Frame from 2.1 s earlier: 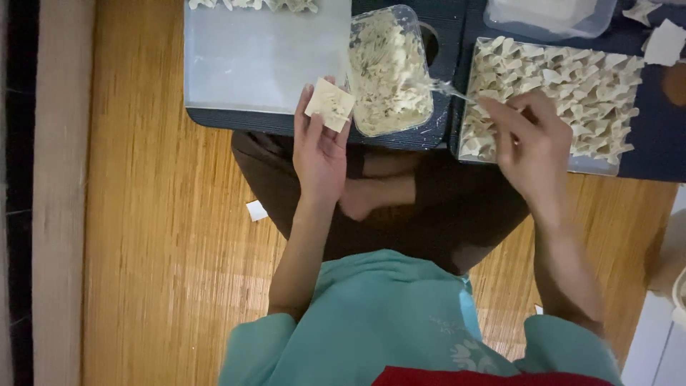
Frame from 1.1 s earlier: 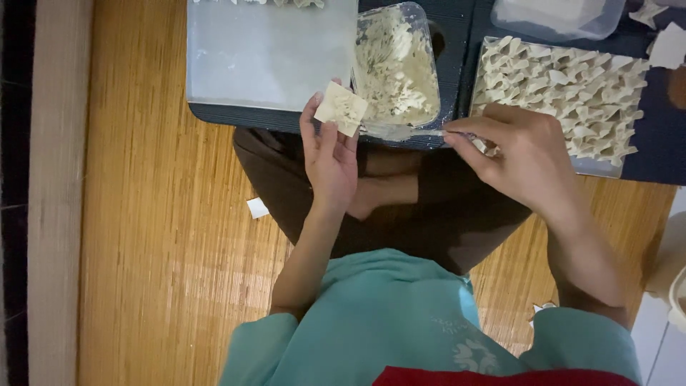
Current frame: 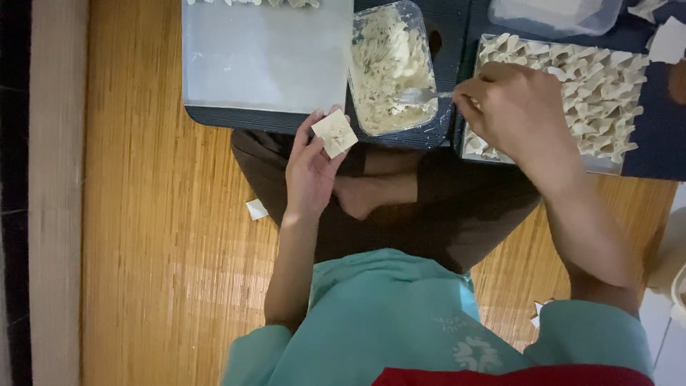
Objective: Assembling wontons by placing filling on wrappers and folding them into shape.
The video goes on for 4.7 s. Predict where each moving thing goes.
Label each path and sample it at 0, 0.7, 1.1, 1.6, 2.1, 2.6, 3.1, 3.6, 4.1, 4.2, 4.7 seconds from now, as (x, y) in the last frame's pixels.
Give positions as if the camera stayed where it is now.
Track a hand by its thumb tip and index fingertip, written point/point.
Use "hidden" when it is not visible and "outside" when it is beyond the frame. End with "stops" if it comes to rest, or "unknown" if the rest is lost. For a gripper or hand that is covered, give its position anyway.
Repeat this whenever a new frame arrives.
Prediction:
square wonton wrapper: (334, 133) (338, 132) (339, 130) (343, 131) (344, 132) (364, 163) (374, 173) (347, 147) (337, 141) stops
metal fork: (442, 94) (425, 102) (421, 103) (417, 105) (414, 119) (419, 117) (425, 120) (464, 61) (422, 91) stops
left hand: (320, 142)/(319, 110) (324, 142)/(323, 111) (327, 141)/(327, 110) (330, 137)/(331, 108) (324, 136)/(332, 106) (345, 160)/(370, 143) (354, 169)/(375, 153) (332, 152)/(345, 123) (322, 145)/(330, 119) (322, 145)/(331, 119) (325, 142)/(336, 120)
right hand: (470, 87)/(470, 90) (450, 101)/(449, 94) (442, 105)/(441, 95) (433, 105)/(428, 102) (433, 122)/(423, 120) (445, 107)/(432, 113) (455, 105)/(441, 109) (502, 66)/(492, 61) (450, 81)/(447, 87) (447, 79)/(443, 85) (435, 81)/(436, 85)

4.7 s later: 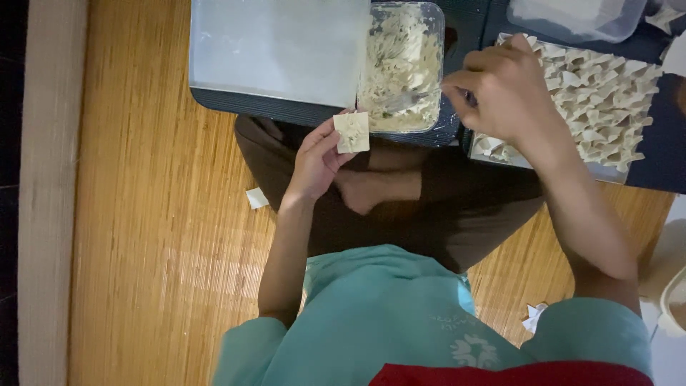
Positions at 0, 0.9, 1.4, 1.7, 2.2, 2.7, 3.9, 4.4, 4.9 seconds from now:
square wonton wrapper: (352, 132) (354, 131) (351, 131) (348, 128) (364, 133) (357, 131) (356, 109) (355, 112) (361, 118)
metal fork: (434, 91) (432, 95) (436, 90) (444, 80) (436, 119) (450, 118) (438, 126) (435, 129) (441, 104)
left hand: (336, 135)/(348, 113) (339, 135)/(352, 111) (336, 135)/(346, 109) (333, 137)/(341, 105) (347, 136)/(356, 106) (341, 134)/(349, 106) (342, 120)/(332, 84) (339, 119)/(329, 84) (347, 124)/(341, 94)
right hand: (452, 79)/(453, 83) (450, 91)/(444, 86) (451, 90)/(450, 83) (466, 86)/(457, 77) (461, 117)/(441, 116) (484, 115)/(463, 114) (469, 128)/(448, 125) (468, 129)/(447, 127) (463, 118)/(443, 101)

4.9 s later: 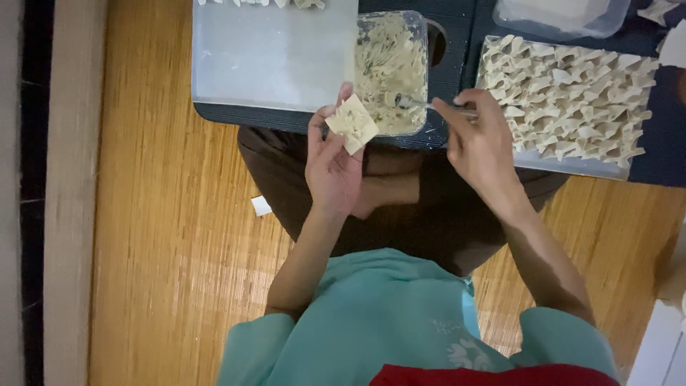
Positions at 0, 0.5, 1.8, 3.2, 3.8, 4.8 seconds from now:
square wonton wrapper: (352, 123) (376, 134) (382, 162) (380, 154) (404, 174) (412, 166)
left hand: (338, 129)/(331, 101) (365, 149)/(341, 114) (393, 189)/(326, 116) (386, 164)/(324, 139) (404, 177)/(394, 164) (408, 190)/(410, 151)
right hand: (455, 118)/(433, 102) (407, 145)/(400, 132) (407, 147)/(398, 141) (416, 163)/(400, 148) (413, 189)/(409, 164) (401, 171)/(414, 151)

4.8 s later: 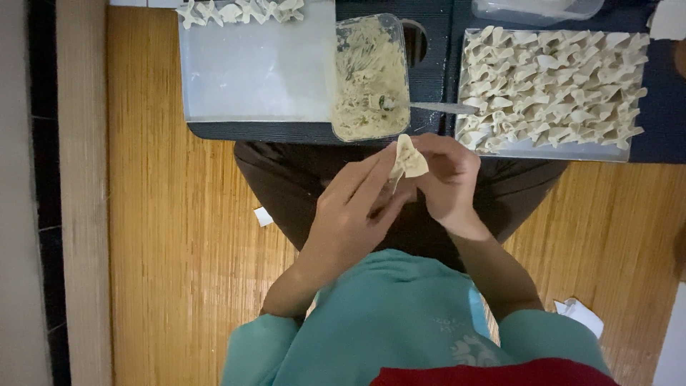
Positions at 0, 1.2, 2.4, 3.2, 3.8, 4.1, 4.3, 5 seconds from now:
square wonton wrapper: (407, 161) (409, 163) (414, 167) (404, 166) (394, 158) (389, 153) (376, 145) (388, 142)
left hand: (402, 185)/(398, 145) (409, 177)/(404, 161) (413, 170)/(411, 160) (401, 166)/(401, 160) (392, 163)/(387, 154) (385, 160)/(380, 153) (373, 152)/(368, 145) (392, 162)/(372, 149)
right hand: (399, 167)/(410, 146) (406, 167)/(407, 153) (412, 177)/(417, 154) (409, 173)/(407, 161) (402, 158)/(403, 148) (395, 150)/(392, 138) (389, 147)/(390, 130) (396, 141)/(395, 125)

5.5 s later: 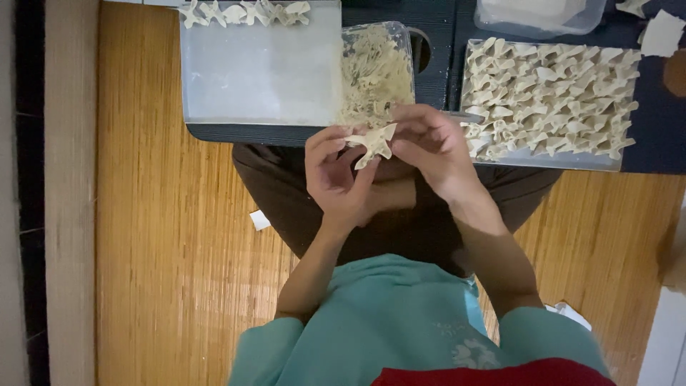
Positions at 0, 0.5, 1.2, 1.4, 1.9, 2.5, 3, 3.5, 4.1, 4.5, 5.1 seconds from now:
square wonton wrapper: (374, 144) (374, 157) (384, 156) (385, 154) (382, 153) (378, 141) (364, 145) (367, 156) (354, 148) (310, 128) outside
left hand: (377, 156)/(343, 145) (383, 177)/(353, 155) (379, 167)/(366, 156) (377, 165)/(370, 159) (373, 162)/(363, 158) (367, 154)/(351, 144) (365, 154)/(350, 137) (375, 165)/(334, 132) (359, 153)/(344, 141) (309, 134)/(294, 110) (262, 150)/(242, 137)
right hand: (393, 147)/(395, 117) (388, 164)/(385, 153) (391, 152)/(388, 148) (391, 151)/(388, 148) (387, 149)/(385, 144) (385, 140)/(386, 133) (371, 145)/(369, 139) (374, 146)/(370, 143) (366, 142)/(363, 138) (325, 129)/(318, 119) outside

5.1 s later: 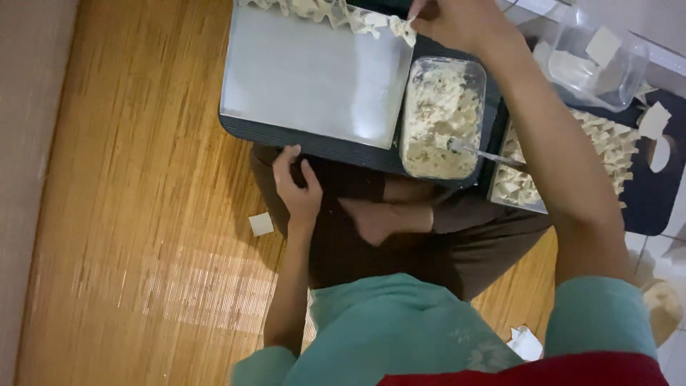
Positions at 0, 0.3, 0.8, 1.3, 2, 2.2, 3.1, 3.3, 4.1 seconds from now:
square wonton wrapper: (404, 30) (397, 34) (395, 32) (395, 39) (383, 30) (381, 28) hidden hidden (353, 24)
left hand: (307, 164)/(294, 148) (299, 170)/(281, 161) (301, 168)/(287, 155) (301, 168)/(287, 155) (300, 168)/(286, 154) (299, 168)/(286, 154) (301, 167)/(290, 152) (300, 166)/(289, 152) (297, 171)/(291, 157)
right hand: (415, 24)/(414, 18) (409, 30)/(404, 18) (406, 25)/(392, 15) (407, 42)/(401, 28) (406, 25)/(388, 17) (388, 22)/(384, 7) (353, 19)/(363, 12) (372, 5)/(379, 4) (611, 132)/(622, 115)

